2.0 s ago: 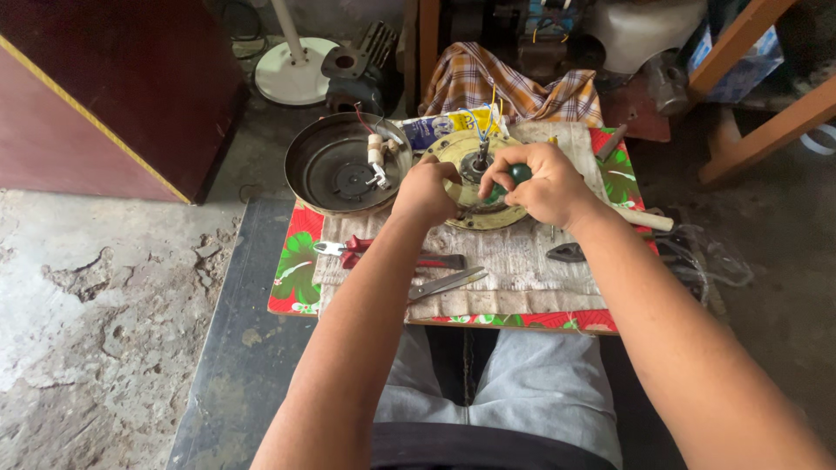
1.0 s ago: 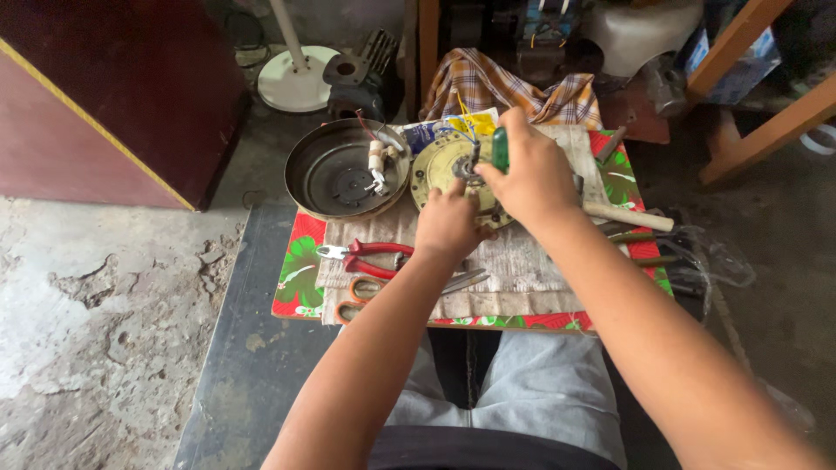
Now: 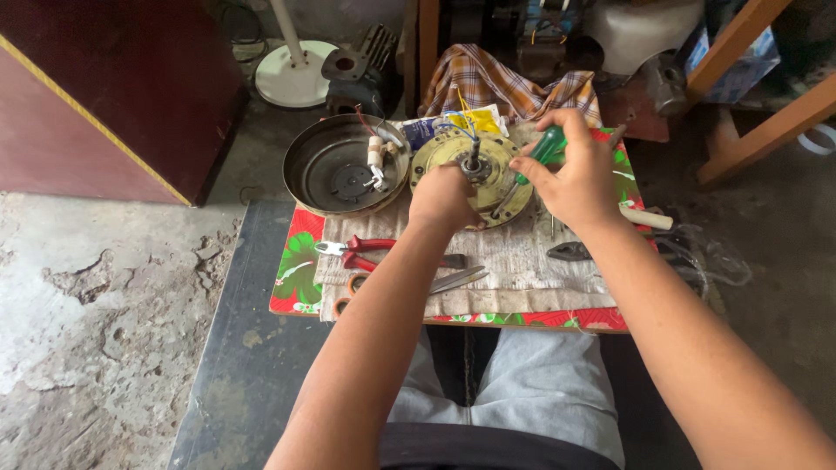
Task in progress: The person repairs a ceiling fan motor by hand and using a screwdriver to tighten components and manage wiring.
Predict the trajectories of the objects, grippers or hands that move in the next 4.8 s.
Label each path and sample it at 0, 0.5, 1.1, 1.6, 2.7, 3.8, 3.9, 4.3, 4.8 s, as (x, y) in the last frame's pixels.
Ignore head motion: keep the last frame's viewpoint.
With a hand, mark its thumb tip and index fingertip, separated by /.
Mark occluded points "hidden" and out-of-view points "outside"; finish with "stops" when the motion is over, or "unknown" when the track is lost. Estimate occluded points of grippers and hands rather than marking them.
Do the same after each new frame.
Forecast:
green-handled screwdriver: (520, 179) (515, 172) (517, 170) (515, 184) (559, 198) (516, 178) (515, 182) (534, 183) (536, 185)
left hand: (478, 228)/(471, 195) (471, 217)/(471, 183) (472, 217)/(461, 168) stops
right hand: (514, 160)/(542, 130) (502, 161)/(516, 134) (504, 149)/(533, 124) (510, 174)/(518, 148) (588, 188)/(607, 176) (507, 166)/(523, 142) (504, 170)/(518, 150) (543, 175)/(567, 164) (545, 175)/(571, 165)

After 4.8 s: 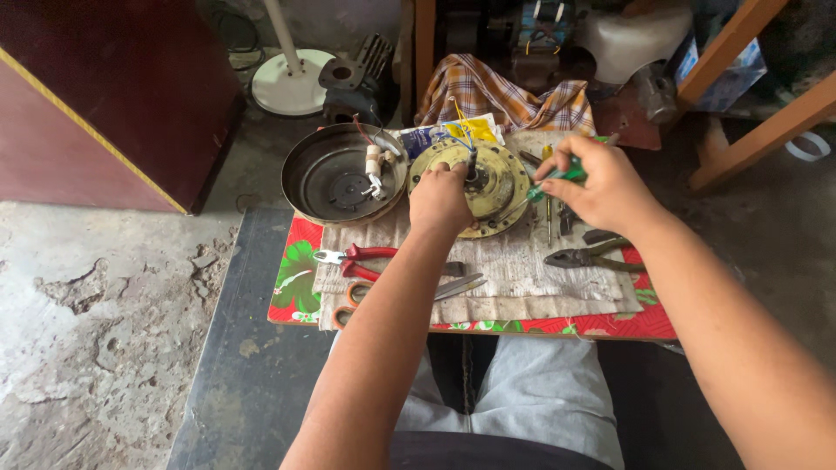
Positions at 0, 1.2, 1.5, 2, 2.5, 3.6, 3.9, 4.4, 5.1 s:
green-handled screwdriver: (534, 193) (514, 186) stops
right hand: (544, 183)/(568, 174) (507, 186)/(517, 160) (503, 181)/(521, 152) (489, 174)/(508, 148) (506, 176)/(506, 153) (499, 176)/(523, 141) (499, 175)/(502, 152) (499, 167)/(516, 137) (496, 168)/(518, 142)

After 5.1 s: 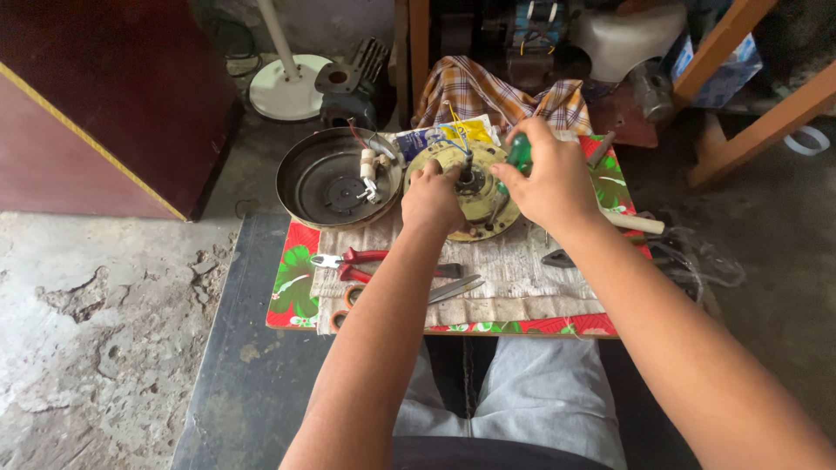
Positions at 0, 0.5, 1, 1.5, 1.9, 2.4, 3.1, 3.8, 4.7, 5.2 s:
green-handled screwdriver: (504, 187) (501, 185) (507, 173) (505, 188) (508, 184) (504, 189) (552, 157) (539, 199) (563, 246) (641, 222)
left hand: (469, 237)/(458, 165) (470, 238)/(462, 166) (470, 236)/(461, 165) (469, 240)/(460, 167) (469, 239)/(460, 165) (469, 238)/(460, 167) (473, 238)/(461, 165) (502, 215)/(445, 180) (373, 216)/(374, 215) (435, 210)/(443, 198)
right hand: (490, 168)/(511, 142) (493, 180)/(493, 152) (489, 173)/(507, 140) (496, 169)/(513, 145) (499, 165)/(499, 137) (493, 170)/(509, 146) (530, 136)/(543, 113) (520, 208)/(531, 195) (526, 207)/(530, 210) (607, 180)/(606, 173)

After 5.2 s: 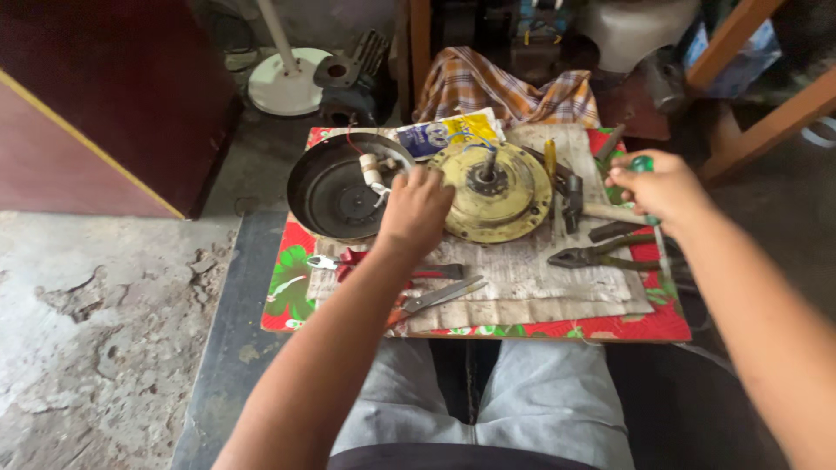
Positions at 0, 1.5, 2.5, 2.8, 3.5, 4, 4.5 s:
green-handled screwdriver: (652, 219) (542, 187) (525, 223) (517, 256) (542, 183) (547, 166) (534, 192)
left hand: (436, 211)/(445, 198) (489, 231)/(468, 183) (487, 239)/(465, 191) (486, 235)/(463, 193) (484, 241)/(463, 197) stops
right hand: (616, 176)/(615, 169) (545, 155)/(552, 154) (523, 225)/(532, 210) (505, 270)/(509, 249) (545, 144)/(553, 140) (528, 154)/(554, 131) (531, 180)/(540, 151)

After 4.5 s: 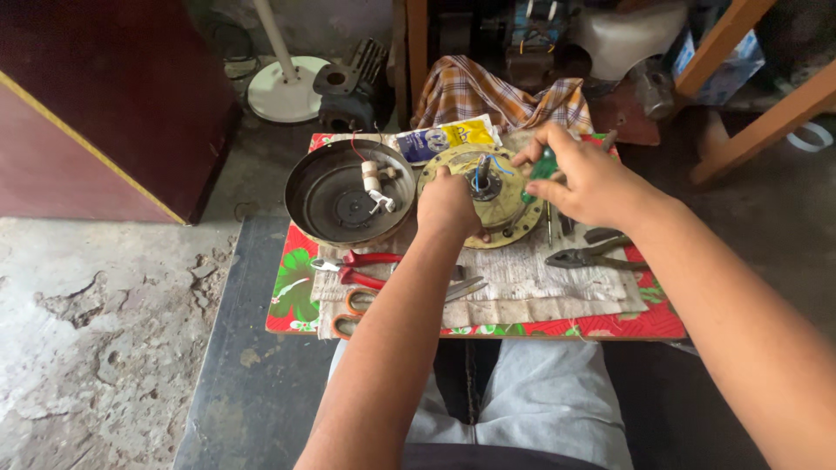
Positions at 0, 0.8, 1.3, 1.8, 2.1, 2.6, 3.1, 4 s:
green-handled screwdriver: (530, 195) (520, 193) (522, 187) (512, 193) (519, 196) (520, 196) (527, 193) (512, 198)
left hand: (483, 245)/(461, 200) (483, 242)/(461, 202) (501, 238)/(456, 195) (507, 244)/(455, 200) (508, 240)/(454, 198) (495, 228)/(485, 197) (528, 217)/(523, 209) (489, 237)/(478, 182)
right hand: (528, 182)/(536, 154) (512, 190)/(515, 162) (509, 188)/(523, 161) (503, 180)/(507, 162) (513, 185)/(517, 168) (514, 189)/(514, 174) (539, 121)/(541, 154) (505, 143)/(513, 170)

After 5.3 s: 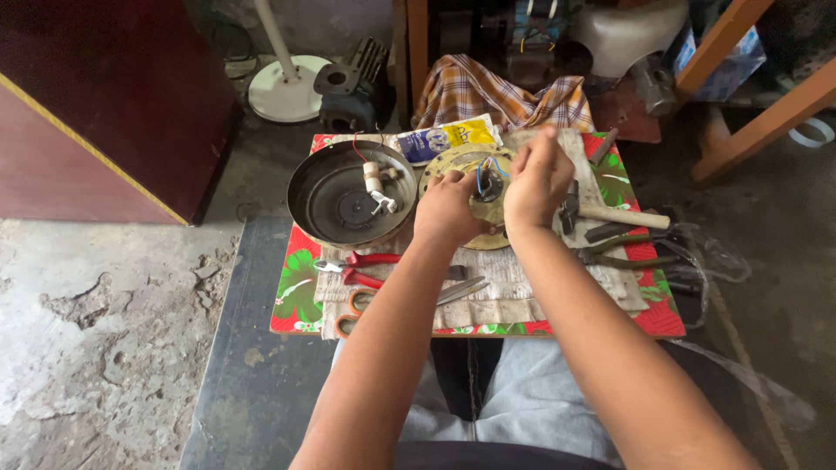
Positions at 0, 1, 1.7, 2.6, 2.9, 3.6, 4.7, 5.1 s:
green-handled screwdriver: hidden (533, 198) hidden (516, 211) (518, 208) (522, 201) (514, 221) hidden
left hand: (491, 237)/(477, 180) (490, 235)/(477, 174) (491, 235)/(477, 174) (488, 236)/(478, 179) (489, 232)/(475, 176) (488, 235)/(473, 168) (490, 196)/(489, 144) (481, 174)/(491, 152)
right hand: (542, 129)/(521, 162) (562, 135)/(557, 164) (545, 138)/(534, 162) (521, 130)/(527, 167) (516, 126)/(504, 154) (530, 142)/(528, 171) (537, 130)/(531, 160) (532, 176)/(536, 195)

